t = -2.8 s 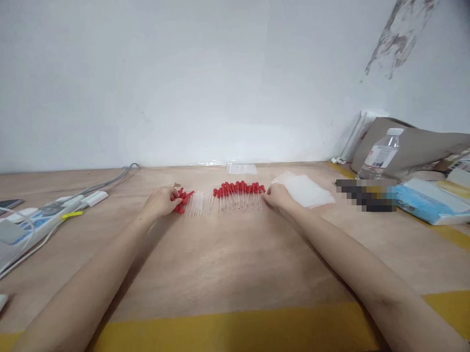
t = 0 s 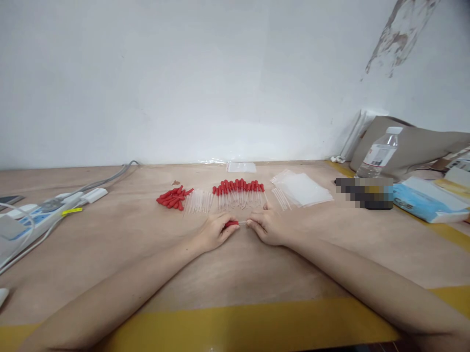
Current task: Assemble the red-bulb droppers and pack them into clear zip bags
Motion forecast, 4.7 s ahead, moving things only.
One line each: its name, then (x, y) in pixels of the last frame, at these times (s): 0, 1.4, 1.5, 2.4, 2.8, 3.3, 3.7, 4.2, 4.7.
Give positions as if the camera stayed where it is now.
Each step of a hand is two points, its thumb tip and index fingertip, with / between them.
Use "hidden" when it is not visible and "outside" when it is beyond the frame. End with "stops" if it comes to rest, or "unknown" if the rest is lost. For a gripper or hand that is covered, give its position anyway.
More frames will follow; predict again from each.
red rubber bulb: (232, 224) (265, 187) (265, 187) hidden hidden hidden hidden hidden hidden
red rubber bulb: hidden hidden hidden (227, 211) (230, 213) (234, 220) (233, 222) (231, 223) (264, 185)
clear dropper tube: hidden hidden hidden (250, 209) (246, 214) (246, 220) (244, 220) (244, 221) hidden
left hand: (238, 226)/(238, 224) (182, 195)/(178, 196) (181, 194)/(178, 195) (233, 214)/(231, 209) (236, 218)/(231, 213) (238, 223)/(240, 223) (238, 224)/(239, 224) (237, 226)/(238, 217) (182, 197)/(178, 195)
right hand: (249, 221)/(251, 227) (277, 199)/(278, 199) (275, 198)/(277, 198) (257, 213)/(253, 212) (253, 218)/(251, 217) (254, 219)/(250, 221) (252, 220)/(249, 221) (248, 218)/(248, 222) (265, 189)/(266, 193)

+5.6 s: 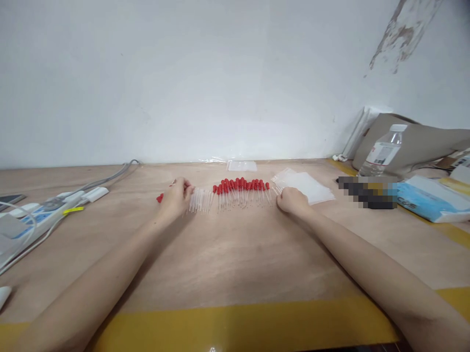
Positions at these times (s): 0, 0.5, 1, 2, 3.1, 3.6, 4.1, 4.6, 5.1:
red rubber bulb: (185, 187) (224, 212) (230, 214) (233, 221) (268, 186) stops
clear dropper tube: (278, 193) (244, 207) (241, 216) (244, 219) hidden hidden hidden hidden hidden
clear dropper tube: hidden hidden hidden hidden (278, 192) (279, 191) (255, 200) (241, 211) (243, 218)
left hand: (193, 187)/(191, 185) (230, 214)/(231, 211) (232, 217)/(236, 216) (237, 224)/(238, 212) (188, 191)/(189, 188) (189, 185)/(186, 188) (226, 215)/(229, 209) (228, 214)/(233, 212) (233, 219)/(236, 220)
right hand: (280, 196)/(283, 198) (254, 211)/(247, 209) (249, 218)/(246, 218) (248, 215)/(250, 220) (281, 196)/(283, 199) (281, 196)/(283, 199) (260, 204)/(257, 199) (250, 216)/(245, 214) (251, 219)/(246, 219)

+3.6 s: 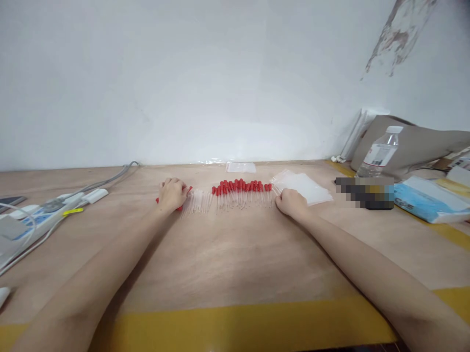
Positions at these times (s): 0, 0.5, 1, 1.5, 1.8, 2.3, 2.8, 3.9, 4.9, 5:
red rubber bulb: hidden (225, 213) (225, 212) (229, 219) (230, 221) (230, 224) (267, 181) hidden hidden hidden
clear dropper tube: (277, 193) (253, 201) (239, 212) (241, 219) (240, 220) (239, 223) (274, 187) hidden hidden hidden
red rubber bulb: hidden (198, 179) (198, 179) (198, 179) (198, 179) (198, 179) hidden (200, 177) (218, 217) (221, 215)
clear dropper tube: hidden hidden hidden hidden hidden hidden hidden (279, 185) (241, 210) (240, 213)
left hand: (188, 186)/(185, 189) (224, 216)/(227, 210) (226, 215)/(231, 213) (231, 221)/(234, 221) (232, 223)/(234, 224) (232, 226)/(235, 226) (198, 186)/(202, 183) (198, 181)/(196, 182) (219, 219)/(219, 217) (222, 217)/(221, 217)
right hand: (279, 197)/(282, 200) (258, 205)/(255, 200) (248, 217)/(243, 215) (249, 220)/(244, 220) (248, 219)/(244, 220) (243, 221)/(245, 230) (269, 187)/(273, 194) (280, 184)/(283, 187) (250, 215)/(244, 213) (248, 217)/(243, 215)

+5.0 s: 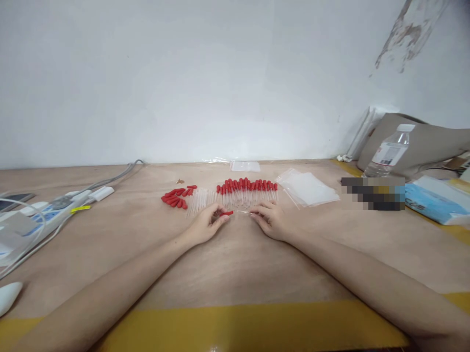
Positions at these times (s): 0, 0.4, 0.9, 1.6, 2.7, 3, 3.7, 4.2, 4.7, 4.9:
red rubber bulb: (227, 213) (229, 212) (231, 222) (228, 222) (277, 187) stops
clear dropper tube: (245, 211) (242, 213) (242, 221) (240, 222) hidden hidden hidden hidden hidden hidden
red rubber bulb: hidden hidden hidden hidden hidden hidden (210, 197) (219, 210) (224, 212) (226, 215)
clear dropper tube: hidden hidden hidden hidden hidden hidden (283, 191) (265, 186) (237, 211) (235, 215)
left hand: (228, 216)/(227, 215) (232, 217)/(235, 215) (234, 224)/(236, 226) (234, 225)/(237, 222) (182, 187)/(185, 186) (194, 185)/(198, 187) (211, 196)/(215, 192) (221, 213)/(222, 204) (226, 216)/(231, 212) (227, 216)/(233, 214)
right hand: (254, 215)/(248, 214) (250, 218)/(245, 216) (250, 220)/(244, 222) (244, 222)/(245, 226) (286, 194)/(291, 196) (287, 194)/(291, 195) (285, 192)/(290, 196) (265, 187)/(265, 189) (243, 214)/(239, 213) (242, 216)/(237, 215)

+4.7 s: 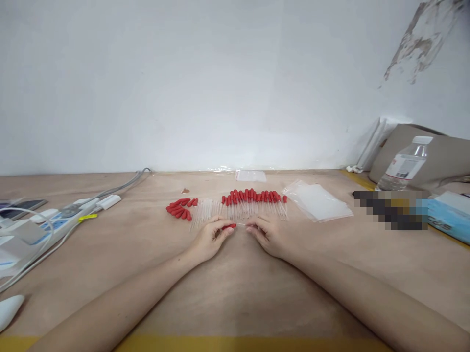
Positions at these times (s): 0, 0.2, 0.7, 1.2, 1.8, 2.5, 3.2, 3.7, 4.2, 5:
red rubber bulb: (230, 226) (231, 229) (232, 235) (231, 237) (251, 203) hidden hidden hidden hidden hidden
clear dropper tube: (243, 225) (242, 229) (244, 235) (243, 237) (263, 207) hidden hidden hidden hidden hidden
pile of red bulbs: (181, 208) (181, 208) (181, 208) (181, 208) (181, 208) (187, 209) (211, 202) (208, 209) stops
pile of clear dropper tubes: (206, 209) (206, 209) (206, 209) (206, 209) (206, 209) (206, 209) (222, 213) stops
left hand: (232, 230)/(237, 226) (233, 231)/(239, 228) (234, 236)/(239, 237) (237, 239)/(240, 240) (232, 233)/(233, 216) (192, 205)/(193, 200) (216, 201)/(216, 194) (204, 197)/(202, 194) (198, 188)/(199, 185) (212, 194)/(213, 196)
right hand: (250, 229)/(246, 227) (249, 231)/(243, 229) (250, 235)/(243, 235) (247, 236)/(244, 242) (264, 205)/(265, 214) (280, 200)/(286, 202) (283, 202)/(285, 199) (234, 210)/(240, 213) (230, 206)/(233, 210) (260, 218)/(258, 219)

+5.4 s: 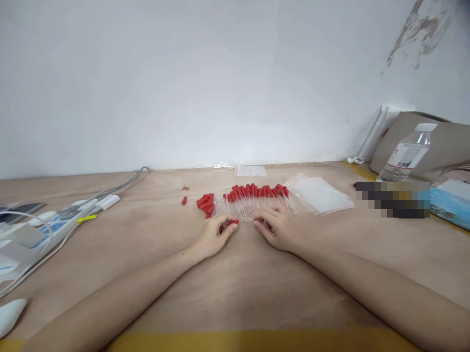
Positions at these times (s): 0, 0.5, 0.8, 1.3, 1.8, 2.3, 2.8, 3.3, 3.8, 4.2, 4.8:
red rubber bulb: (234, 222) (235, 226) (236, 228) (237, 226) (263, 182) hidden hidden hidden hidden hidden hidden
clear dropper tube: (248, 220) (248, 227) (247, 227) (248, 224) (272, 189) hidden hidden hidden hidden hidden hidden
red rubber bulb: (184, 200) (184, 200) (184, 200) (184, 200) (182, 201) (181, 202) (175, 196) (228, 217) (233, 217) (237, 219) (237, 220)
clear dropper tube: hidden hidden hidden hidden hidden hidden hidden (249, 207) (247, 216) (250, 219) (248, 220)
left hand: (237, 224)/(238, 221) (239, 227)/(241, 229) (241, 230)/(241, 231) (243, 226)/(242, 226) (209, 198)/(208, 190) (186, 202)/(186, 200) (180, 193)/(179, 188) (232, 219)/(229, 217) (237, 219)/(239, 216) (239, 221)/(242, 220) (239, 221)/(242, 222)
right hand: (258, 222)/(255, 222) (256, 227)/(253, 231) (256, 226)/(251, 227) (253, 223)/(253, 228) (271, 191)/(273, 197) (268, 191)/(271, 192) (226, 203)/(232, 204) (251, 206)/(252, 209) (258, 221)/(252, 218) (260, 220)/(256, 223) (263, 221)/(250, 221)

